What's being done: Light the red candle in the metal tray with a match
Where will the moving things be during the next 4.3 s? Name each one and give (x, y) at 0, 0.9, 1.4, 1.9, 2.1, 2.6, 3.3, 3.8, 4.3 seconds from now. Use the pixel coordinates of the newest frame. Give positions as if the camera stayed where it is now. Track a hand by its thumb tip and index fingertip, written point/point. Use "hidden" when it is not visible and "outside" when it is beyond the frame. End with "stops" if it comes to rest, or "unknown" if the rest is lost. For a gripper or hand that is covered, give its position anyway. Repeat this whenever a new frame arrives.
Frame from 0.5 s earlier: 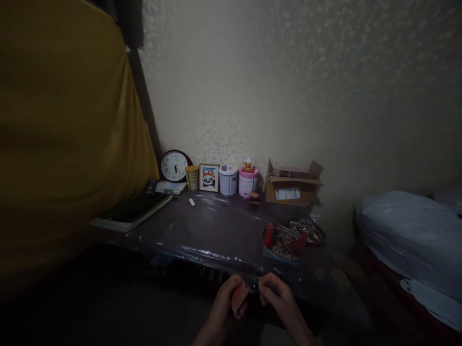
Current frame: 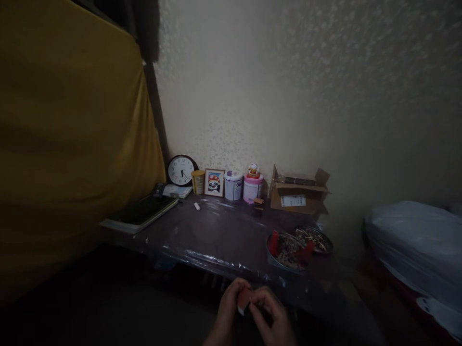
small brown matchbox: (249, 300) (256, 289) (257, 285) (260, 286) (259, 284) (254, 281) (253, 282) (248, 278) (246, 276)
wooden matchstick: (268, 285) (276, 274) (274, 276) (268, 282) (277, 276) (282, 269) (277, 272) (290, 267) (288, 263)
right hand: (252, 304)/(252, 309) (274, 281)/(276, 277) (279, 278)/(278, 277) (274, 286)/(268, 283) (281, 288)/(276, 283) (287, 274)/(285, 276) (281, 278)/(276, 278) (300, 271)/(296, 271) (297, 266)/(294, 268)

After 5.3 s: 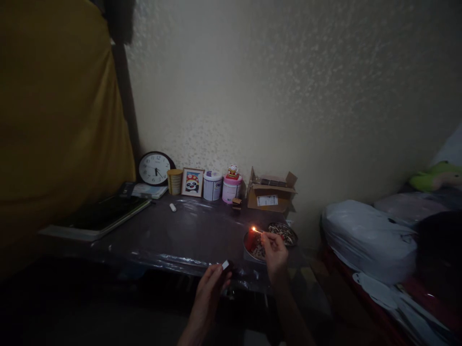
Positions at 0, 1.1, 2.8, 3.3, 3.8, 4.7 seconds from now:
small brown matchbox: (225, 270) (225, 270) (226, 271) (227, 272) (227, 272) (237, 291)
wooden matchstick: (258, 232) (256, 231) (319, 230) (295, 243) hidden hidden
left hand: (220, 268)/(223, 269) (220, 268)/(223, 267) (221, 268)/(224, 267) (221, 269)/(226, 268) (223, 269)/(227, 268) (236, 291)/(233, 287)
right hand: (264, 235)/(263, 236) (261, 233)/(261, 235) (317, 240)/(316, 240) (296, 241)/(297, 244) (302, 238)/(299, 241) (242, 290)/(241, 292)

